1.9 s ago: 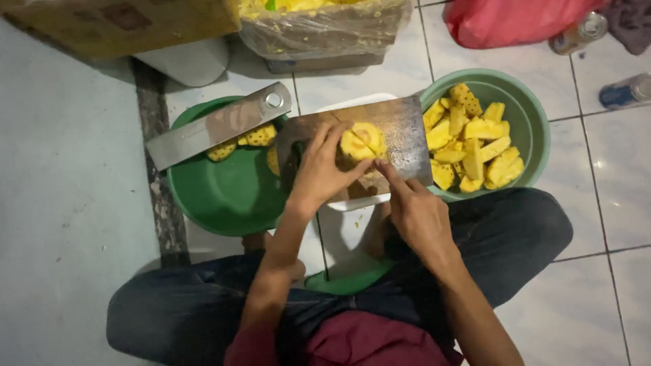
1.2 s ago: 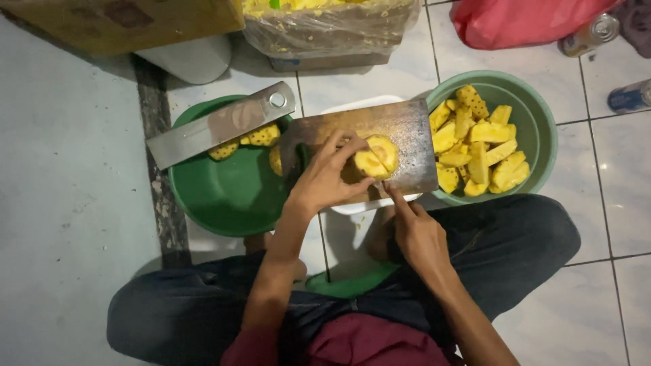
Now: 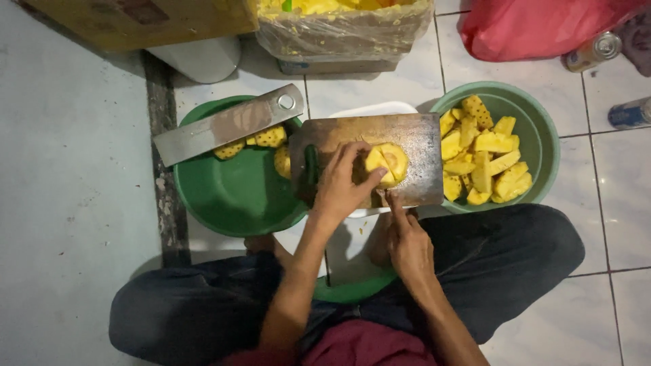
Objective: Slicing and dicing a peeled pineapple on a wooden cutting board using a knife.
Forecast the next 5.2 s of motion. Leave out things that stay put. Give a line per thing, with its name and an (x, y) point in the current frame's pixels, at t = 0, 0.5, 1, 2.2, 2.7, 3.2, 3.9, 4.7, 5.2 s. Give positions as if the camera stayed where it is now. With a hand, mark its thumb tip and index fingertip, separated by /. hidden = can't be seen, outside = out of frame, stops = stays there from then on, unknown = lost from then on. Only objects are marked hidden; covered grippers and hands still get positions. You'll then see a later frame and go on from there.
peeled pineapple: (387, 165) (388, 164) (398, 171) (384, 162) stops
pink-handled knife: (389, 192) (392, 190) (400, 199) (393, 191) (392, 191) (392, 192) (391, 189) (389, 193) (393, 197)
left hand: (384, 175)/(370, 149) (389, 187)/(384, 159) (399, 195)/(395, 167) (386, 183)/(380, 159) (385, 185)/(376, 161) stops
right hand: (393, 226)/(391, 193) (401, 217)/(394, 188) (406, 228)/(401, 200) (409, 230)/(398, 194) (405, 225)/(395, 196) (409, 227)/(395, 197) (402, 222)/(391, 189) (403, 227)/(390, 192) (408, 232)/(395, 198)

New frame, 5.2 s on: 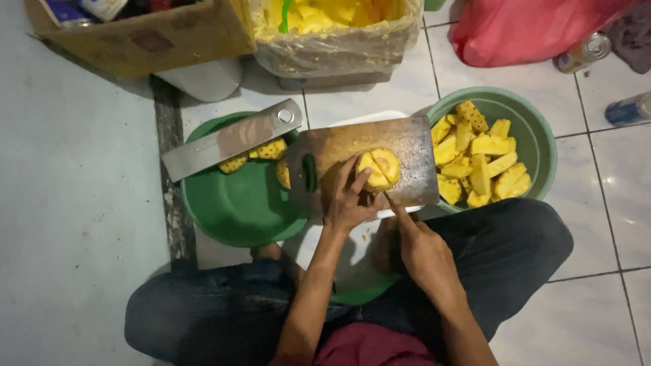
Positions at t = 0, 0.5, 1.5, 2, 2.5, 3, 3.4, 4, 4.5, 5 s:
pink-handled knife: (390, 200) (386, 197) (392, 206) (385, 200) (388, 204) (397, 213) (423, 232) (407, 210) (407, 209) (399, 201)
right hand: (406, 234)/(391, 200) (400, 231)/(388, 196) (403, 241)/(397, 203) (399, 240)/(388, 203) (406, 245)/(391, 208) (414, 255)/(407, 220) (458, 304)/(448, 256) (422, 255)/(417, 220) (426, 257)/(417, 220) (413, 240)/(405, 205)

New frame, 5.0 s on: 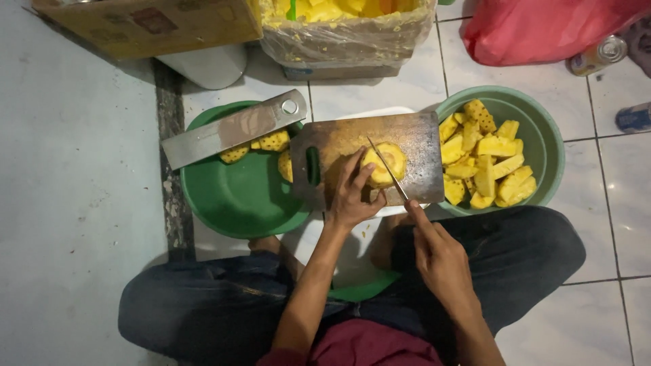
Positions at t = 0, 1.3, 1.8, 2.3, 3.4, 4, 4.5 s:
pink-handled knife: (405, 197) (417, 212) (397, 191) (403, 210) (399, 189) (405, 195) (411, 202)
right hand: (418, 237)/(411, 202) (437, 264)/(437, 224) (405, 224)/(397, 194) (419, 253)/(414, 219) (413, 231)/(410, 198) (422, 237)/(417, 204) (435, 252)/(428, 210)

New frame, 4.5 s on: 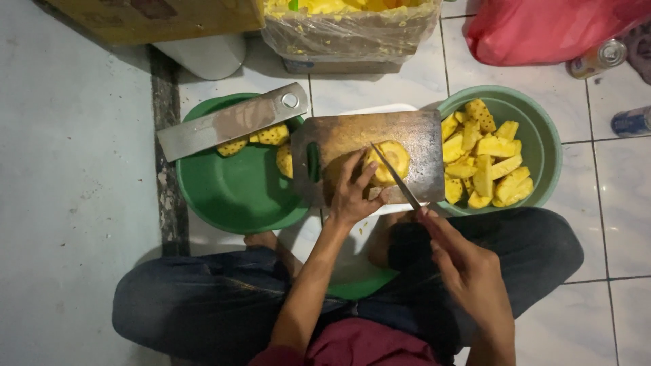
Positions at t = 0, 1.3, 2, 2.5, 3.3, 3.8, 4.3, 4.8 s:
pink-handled knife: (415, 204) (430, 200) (467, 186) (422, 201) (415, 210) (418, 209) (421, 211) (397, 187)
right hand: (438, 256)/(432, 213) (446, 244)/(447, 211) (459, 203)/(454, 199) (423, 221)/(406, 218) (429, 258)/(432, 226) (439, 261)/(437, 229) (445, 265)/(440, 238) (406, 227)/(402, 203)

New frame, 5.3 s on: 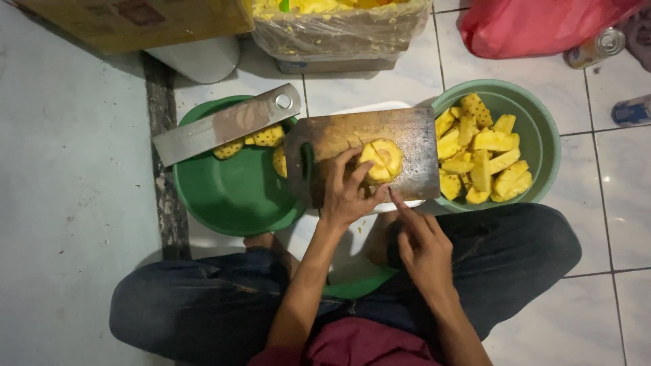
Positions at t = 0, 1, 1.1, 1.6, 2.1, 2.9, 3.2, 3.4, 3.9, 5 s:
pink-handled knife: (390, 190) (396, 201) (400, 208) (393, 203) (403, 213) (452, 230) (416, 210) (411, 207) (387, 189) (391, 198)
left hand: (386, 184)/(373, 162) (385, 184)/(373, 162) (385, 184)/(372, 162) (386, 184)/(372, 164) (386, 182)/(372, 159) (385, 180)/(367, 156) (383, 173)/(370, 159) (376, 168)/(368, 159) (372, 165)/(364, 160) (390, 184)/(393, 155)
right hand: (400, 231)/(396, 207) (411, 243)/(406, 217) (415, 254)/(413, 228) (403, 234)/(397, 211) (415, 245)/(413, 226) (467, 276)/(472, 252) (433, 251)/(436, 226) (425, 248)/(426, 224) (393, 212)/(388, 193) (388, 218)/(389, 207)

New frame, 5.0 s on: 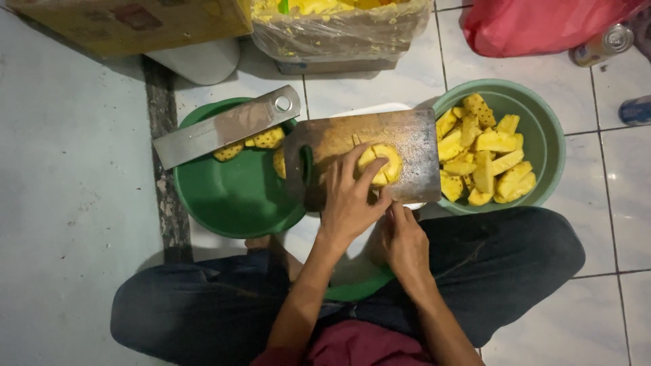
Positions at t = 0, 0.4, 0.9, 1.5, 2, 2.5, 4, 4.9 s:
peeled pineapple: (379, 165) (380, 165) (380, 164) (379, 165) (373, 160) (372, 160) (367, 157) (367, 159)
pink-handled knife: (389, 201) (389, 200) (388, 200) (389, 202) (387, 197) (395, 210) (418, 245) (376, 196)
left hand: (386, 189)/(388, 160) (389, 186)/(381, 156) (394, 181)/(383, 154) (395, 181)/(378, 152) (388, 178)/(369, 146) (385, 178)/(365, 145) (377, 176)/(354, 136) (380, 179)/(362, 135)
right hand: (386, 222)/(386, 211) (390, 219)/(388, 211) (391, 232)/(385, 203) (394, 227)/(389, 205) (391, 214)/(385, 202) (410, 251)/(402, 218) (431, 288)/(427, 255) (380, 229)/(377, 194)

